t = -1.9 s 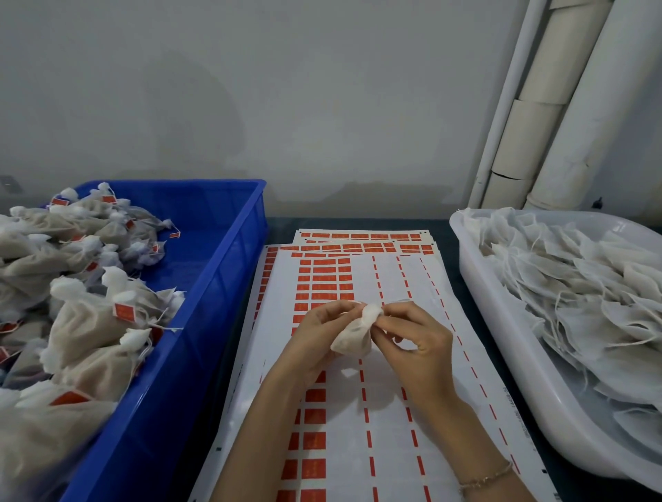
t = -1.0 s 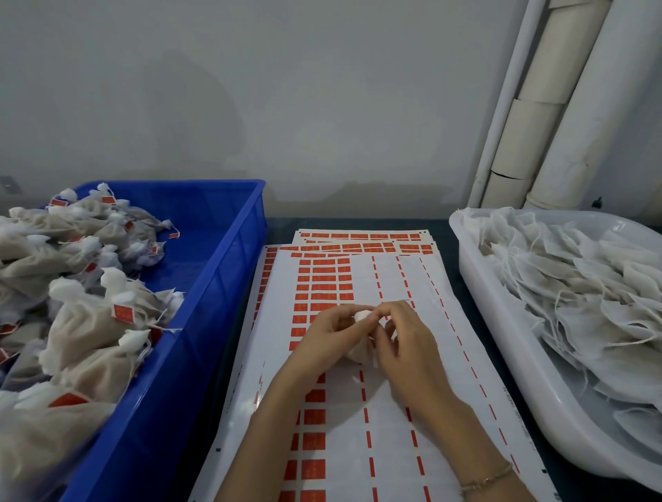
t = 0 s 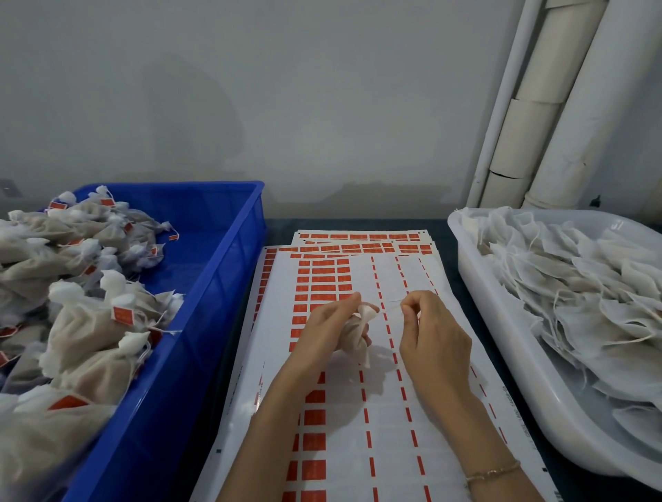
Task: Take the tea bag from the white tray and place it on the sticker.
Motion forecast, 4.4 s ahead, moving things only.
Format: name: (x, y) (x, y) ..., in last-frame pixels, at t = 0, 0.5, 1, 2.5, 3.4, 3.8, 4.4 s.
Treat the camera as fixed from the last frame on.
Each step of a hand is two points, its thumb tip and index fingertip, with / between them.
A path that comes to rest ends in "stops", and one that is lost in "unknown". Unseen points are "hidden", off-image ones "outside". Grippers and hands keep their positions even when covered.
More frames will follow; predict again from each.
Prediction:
white drawstring tea bag: (356, 333) (329, 321) (307, 311) hidden hidden hidden (321, 304)
small red sticker: hidden hidden hidden (345, 328) (330, 310) (325, 297) (364, 301)
left hand: (359, 292)/(362, 301) (341, 290)/(349, 291) (322, 301)/(330, 292) (353, 327)/(346, 312) (327, 293)/(322, 290) (324, 282)/(319, 286) (351, 284)/(353, 267)
right hand: (400, 309)/(403, 308) (364, 325)/(367, 328) (346, 312)/(353, 278) (348, 334)/(353, 301) (352, 337)/(356, 304) (352, 338)/(354, 304) (364, 295)/(366, 278)

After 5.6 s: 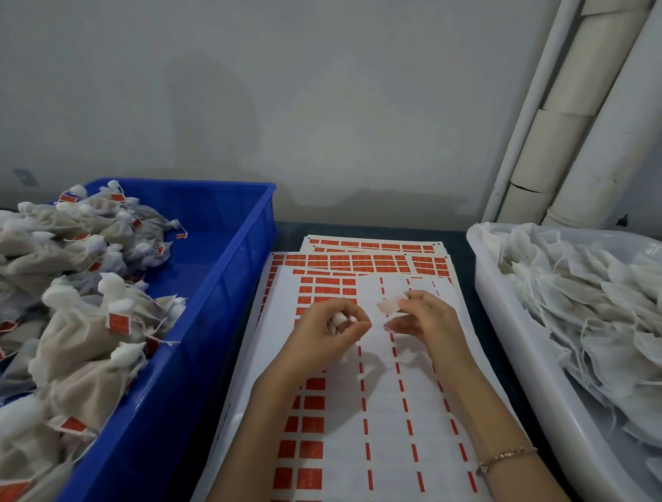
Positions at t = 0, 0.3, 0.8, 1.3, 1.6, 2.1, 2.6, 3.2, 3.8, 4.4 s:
white drawstring tea bag: (340, 324) (355, 331) (344, 323) (337, 319) (338, 322) (336, 321) (328, 313) (330, 314) (335, 319) (340, 338)
small red sticker: (390, 305) (385, 314) (380, 315) (375, 321) (375, 321) (376, 320) (369, 304) (372, 305) (376, 312) (379, 314)
left hand: (372, 321)/(372, 320) (393, 334)/(395, 328) (381, 319)/(379, 315) (370, 312)/(367, 308) (370, 311)/(370, 310) (369, 314)/(370, 314) (360, 301)/(362, 301) (362, 302)/(363, 302) (367, 307)/(369, 309) (373, 310)/(372, 319)
right hand: (394, 295)/(390, 293) (381, 308)/(389, 300) (377, 310)/(388, 304) (376, 313)/(387, 303) (376, 313)/(387, 304) (378, 310)/(386, 302) (367, 315)/(373, 300) (378, 308)/(377, 305) (377, 308)/(382, 300) (379, 308)/(381, 301)

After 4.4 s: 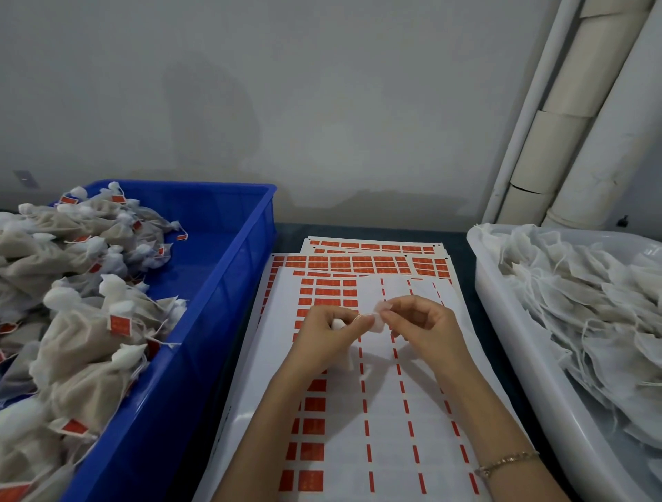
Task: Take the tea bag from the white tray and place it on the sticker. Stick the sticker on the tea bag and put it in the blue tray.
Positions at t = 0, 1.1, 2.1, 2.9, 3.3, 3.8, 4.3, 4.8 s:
white drawstring tea bag: (340, 340) (342, 354) (336, 349) (338, 341) (341, 341) (308, 321) outside hidden
small red sticker: (380, 316) (374, 317) (367, 316) (384, 321) (356, 335) hidden hidden hidden
left hand: (374, 311)/(373, 321) (363, 304)/(362, 324) (356, 299)/(358, 316) (349, 312)/(349, 297) (362, 342)/(347, 319) (305, 327)/(305, 319) outside (100, 422)/(77, 369)
right hand: (380, 310)/(382, 302) (379, 312)/(383, 299) (375, 314)/(372, 300) (385, 312)/(385, 305) (347, 340)/(351, 309) (303, 340)/(305, 312) outside (88, 458)/(86, 430)

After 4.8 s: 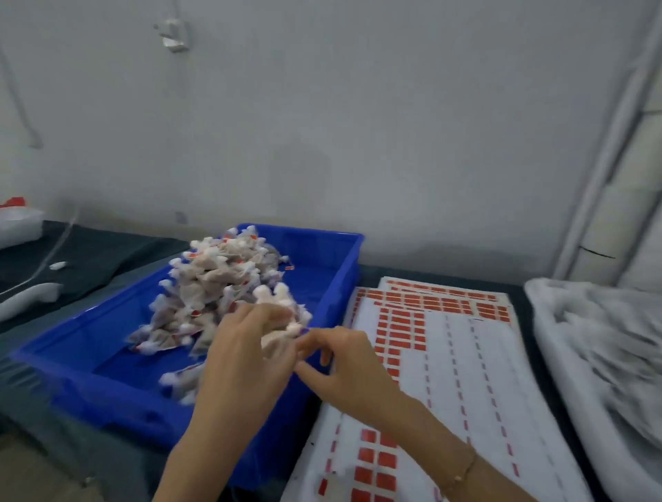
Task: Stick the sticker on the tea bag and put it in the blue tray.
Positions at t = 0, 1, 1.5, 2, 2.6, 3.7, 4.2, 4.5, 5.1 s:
white drawstring tea bag: hidden outside outside (482, 355) (412, 355) (416, 373) stops
left hand: (303, 343)/(297, 316) outside outside (479, 317)/(478, 326) (409, 318)/(406, 322) (431, 341)/(428, 337) (431, 345)/(431, 345) stops
right hand: (290, 364)/(287, 352) outside outside (499, 332)/(509, 311) (428, 345)/(423, 349) (437, 348)/(435, 344) (440, 350)/(435, 351) (448, 344)/(448, 344) (472, 340)/(467, 342)

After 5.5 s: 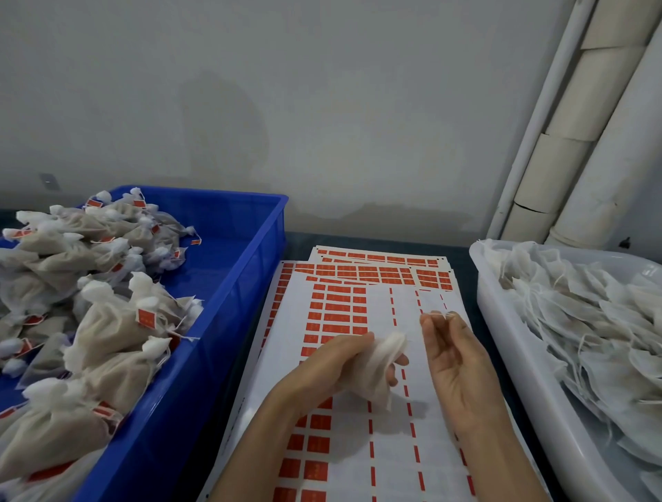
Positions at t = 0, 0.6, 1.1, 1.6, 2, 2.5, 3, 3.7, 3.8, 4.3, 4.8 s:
white drawstring tea bag: (374, 370) (345, 322) (353, 323) (361, 330) (368, 347) (364, 354) (371, 360) (357, 369) (357, 368) (362, 373) (354, 356)
left hand: (376, 341)/(387, 347) (346, 309)/(357, 300) (365, 319)/(370, 311) (368, 320)/(378, 308) (376, 326)/(382, 325) (370, 329)/(372, 330) (369, 331)/(382, 333) (369, 343)/(374, 341) (368, 339)/(373, 341) (383, 335)/(386, 332) (370, 339)/(375, 335)
right hand: (450, 314)/(434, 303) (415, 333)/(414, 336) (369, 351)/(370, 351) (378, 341)/(369, 336) (379, 336)/(380, 327) (385, 344)/(387, 340) (380, 350)/(384, 335) (361, 360)/(370, 344) (356, 361)/(368, 343) (369, 352)/(376, 344) (394, 342)/(398, 344)

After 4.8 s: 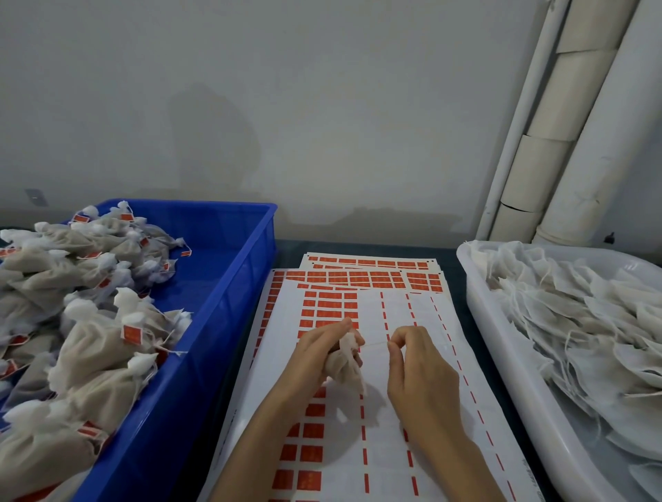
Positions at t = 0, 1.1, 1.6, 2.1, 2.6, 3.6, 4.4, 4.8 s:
white drawstring tea bag: (344, 362) (328, 334) (331, 334) (339, 341) (344, 342) (335, 342) (336, 341) (342, 339)
sheet of red stickers: (362, 407) (362, 407) (362, 407) (359, 389) (362, 391) stops
left hand: (357, 346)/(365, 341) (343, 318)/(344, 313) (347, 336)/(345, 315) (362, 342)/(353, 327) (360, 336)/(356, 330) (361, 347)/(350, 328) (357, 341)/(351, 338) (360, 337)/(355, 331)
right hand: (384, 346)/(389, 348) (365, 322)/(368, 309) (354, 352)/(364, 315) (358, 346)/(362, 324) (361, 345)/(362, 324) (355, 345)/(355, 320) (362, 344)/(361, 339) (363, 344)/(362, 338)

